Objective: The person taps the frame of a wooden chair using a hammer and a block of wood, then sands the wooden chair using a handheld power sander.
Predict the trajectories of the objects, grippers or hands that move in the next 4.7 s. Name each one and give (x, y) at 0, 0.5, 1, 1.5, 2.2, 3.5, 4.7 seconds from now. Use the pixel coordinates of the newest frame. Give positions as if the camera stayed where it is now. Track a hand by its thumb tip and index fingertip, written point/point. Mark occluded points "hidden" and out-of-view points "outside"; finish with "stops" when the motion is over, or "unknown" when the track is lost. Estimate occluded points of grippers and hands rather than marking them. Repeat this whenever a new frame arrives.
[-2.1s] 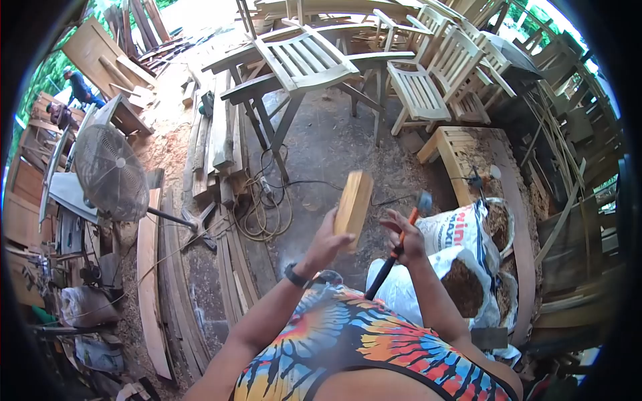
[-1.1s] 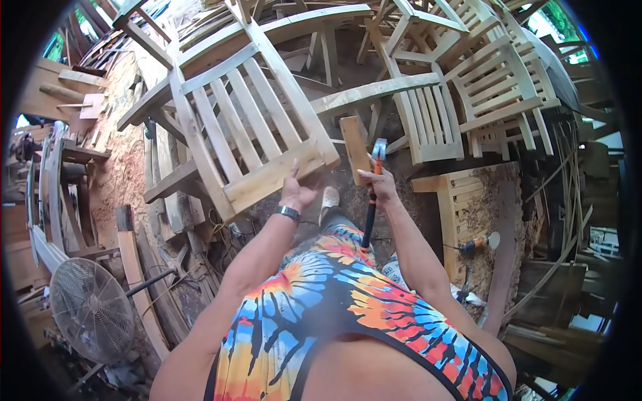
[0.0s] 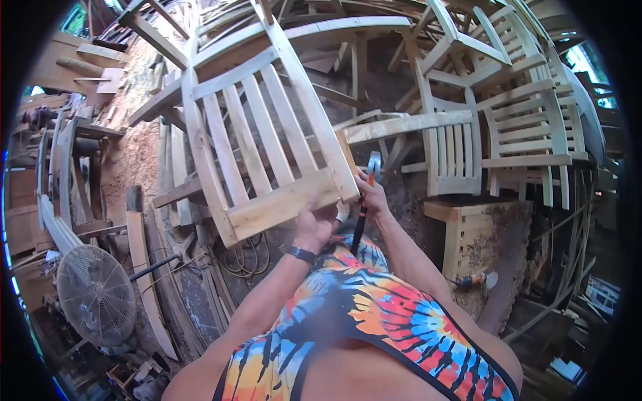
claw hammer with orange and black handle: (366, 197) (368, 190) (373, 183) (384, 175) (419, 164) (403, 142) (435, 142)
short block of wood: (347, 155) (347, 172) (346, 192) hidden hidden hidden (368, 168)
slat-back wooden chair frame: (251, 112) (276, 104) (286, 96) (290, 92) (286, 98) (278, 104) (274, 112)
left hand: (315, 187)/(326, 183) (317, 182)/(320, 179) (327, 169)/(327, 165) (343, 152)/(344, 149) (357, 150)/(361, 148) (376, 151)/(375, 148) (348, 149)/(348, 144)
right hand: (356, 173)/(352, 167) (355, 165)/(348, 161) (362, 160)/(352, 156) (375, 150)/(366, 146) (400, 135)/(398, 140) (412, 149)/(418, 148) (419, 162)/(428, 157)

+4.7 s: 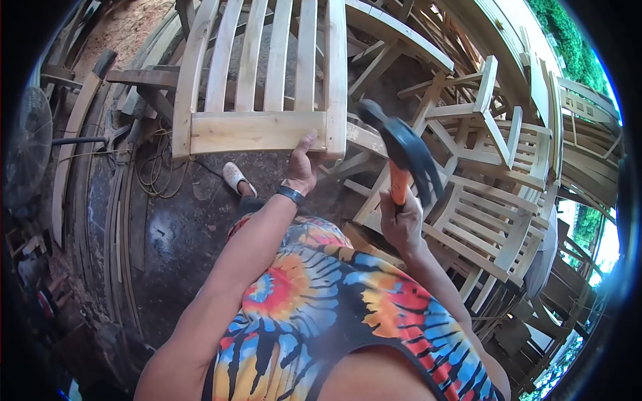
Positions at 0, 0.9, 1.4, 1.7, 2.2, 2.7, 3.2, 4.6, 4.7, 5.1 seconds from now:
claw hammer with orange and black handle: (400, 180) (356, 126) (357, 122) (355, 127) (337, 146) (343, 149) (288, 133) (268, 126) (269, 125) (261, 125)
short block of wood: (317, 160) (300, 162) (291, 163) (198, 176) (181, 169) hidden hidden (141, 113) stops
slat-back wooden chair frame: (266, 42) (263, 40) (255, 29) (253, 28) (259, 29) (255, 23) (244, 2) (208, 12) stops
left hand: (310, 131)/(315, 127) (322, 131)/(337, 131) (279, 146)/(290, 144) (182, 161)/(199, 153) (176, 149)/(188, 146) (166, 138)/(183, 125) (132, 99)/(148, 90) (134, 86)/(147, 91) (136, 84)/(149, 91) (131, 87)/(146, 89)
right hand: (372, 187)/(382, 189) (330, 137)/(339, 142) (324, 135)/(340, 137) (322, 137)/(336, 138) (308, 149)/(321, 151) (315, 149)/(328, 152) (251, 133)/(264, 137) (246, 120)/(259, 123) (245, 120)/(258, 123) (240, 119)/(251, 122)

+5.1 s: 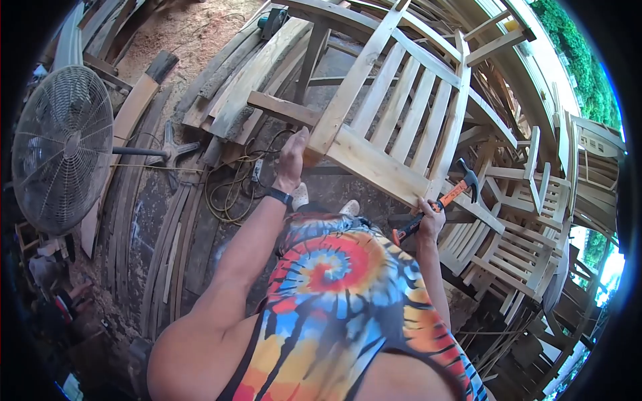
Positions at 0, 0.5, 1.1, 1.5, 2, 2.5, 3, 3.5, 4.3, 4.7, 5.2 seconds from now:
claw hammer with orange and black handle: (439, 204) (390, 177) (387, 152) (393, 152) (371, 180) (392, 188) (375, 158) (440, 59) (420, 46) (422, 45) (468, 101)
short block of wood: (311, 157) (314, 159) (315, 159) (314, 159) (317, 156) (317, 157) (313, 160) (322, 139) stops
slat-back wooden chair frame: (409, 85) (412, 95) (412, 90) (408, 82) (404, 86) (405, 90) (412, 84) (417, 79) (420, 71) (418, 72) (419, 81)
left hand: (304, 129)/(309, 133) (313, 138)/(318, 137) (316, 136)/(317, 141) (316, 137)/(317, 142) (311, 135)/(312, 138) (310, 138)/(312, 140) (308, 140)/(311, 140) (360, 95)/(330, 88) (366, 93)/(345, 96) stops
right hand: (421, 194)/(427, 198) (382, 191)/(391, 188) (382, 168)/(384, 173) (375, 168)/(382, 174) (371, 196)/(378, 198) (373, 188)/(377, 184) (375, 170)/(388, 178) (430, 64)/(429, 68) (423, 49)/(425, 60) (423, 54)/(424, 65) (466, 107)/(466, 116)

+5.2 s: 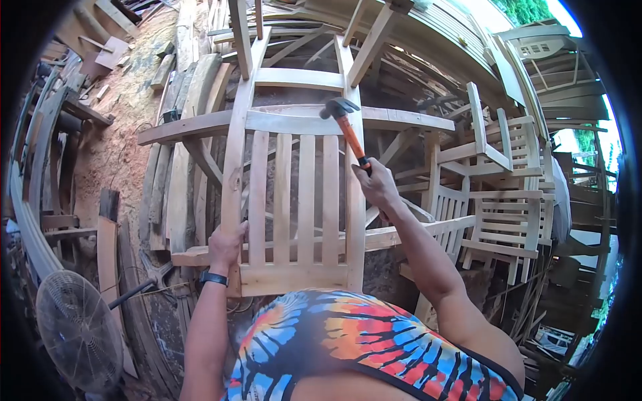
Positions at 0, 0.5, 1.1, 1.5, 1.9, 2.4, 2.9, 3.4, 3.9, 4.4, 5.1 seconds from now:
claw hammer with orange and black handle: (357, 150) (379, 147) (382, 148) (384, 154) (378, 219) (380, 239) (377, 243) (390, 243) (346, 275) (249, 400) outside
short block of wood: (234, 279) (234, 279) (233, 279) (232, 278) hidden hidden hidden (273, 334) outside outside outside
slat-back wooden chair frame: (295, 160) (296, 160) (296, 161) (296, 163) (295, 160) (294, 174) (302, 186) (311, 190) (291, 266) hidden hidden
left hand: (246, 221)/(235, 225) (246, 221)/(235, 225) (245, 221)/(235, 224) (236, 219)/(230, 223) (222, 213)/(230, 215) (213, 225)/(201, 236) (256, 277)/(239, 280) (273, 294)/(264, 297) outside outside outside
right hand: (355, 163)/(363, 169) (380, 157)/(388, 167) (384, 156)/(390, 164) (379, 170)/(389, 177) (352, 236)/(367, 224) (358, 246)/(369, 239) (359, 250)/(369, 249) (376, 253)/(384, 247) (331, 289)/(329, 276) (261, 400)/(260, 397) outside

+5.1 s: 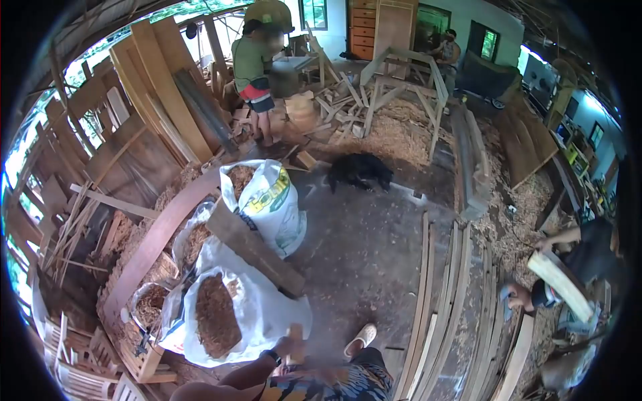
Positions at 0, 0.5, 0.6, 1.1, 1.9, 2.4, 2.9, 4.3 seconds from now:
claw hammer with orange and black handle: (407, 392) (450, 308) (451, 292) (474, 197) (476, 114) (467, 98) (459, 79) hidden
short block of wood: (295, 344) (327, 299) (337, 285) (374, 174) (412, 162) (408, 142) (417, 127) (454, 113)
left hand: (305, 341)/(301, 342) (333, 301)/(315, 307) (344, 292)/(326, 297) (375, 182)/(368, 187) (409, 171)/(402, 178) (407, 152)/(400, 157) (415, 139)/(412, 143) (441, 172)/(438, 178)
right hand: (394, 387)/(393, 390) (438, 299)/(438, 303) (440, 284)/(441, 288) (456, 223)/(457, 226) (475, 116)/(477, 118) (468, 98)/(469, 99) (464, 82)/(460, 81) (452, 122)/(450, 126)

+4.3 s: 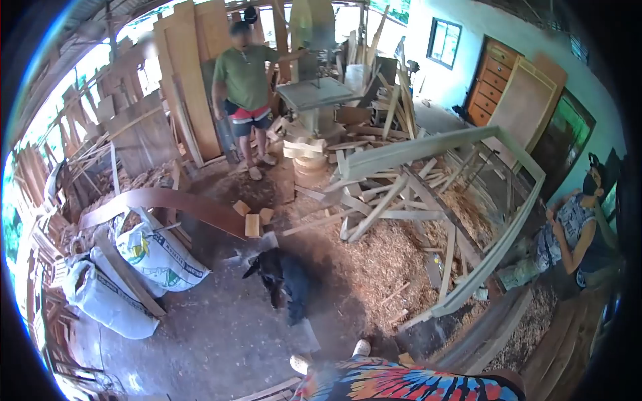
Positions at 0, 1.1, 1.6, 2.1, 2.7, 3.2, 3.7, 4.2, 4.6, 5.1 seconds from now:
short block of wood: (406, 360) hidden (331, 300) (230, 305) (171, 273) (133, 222) (122, 228) (122, 228) hidden hidden
left hand: (282, 389)/(282, 385) (272, 392)/(275, 392) outside outside (166, 370)/(170, 373) (128, 357)/(132, 359) (152, 383)/(155, 383) (107, 381)/(112, 385) (85, 352)/(89, 356) (63, 339)/(67, 343)
right hand: (397, 362)/(395, 358) (356, 320)/(361, 320) (325, 309)/(335, 306) (231, 320)/(251, 310) (169, 271)/(185, 278) (131, 227)/(145, 219) (117, 291)/(118, 282) (98, 311)/(103, 307) (83, 316)/(86, 314) (65, 293)/(67, 292)

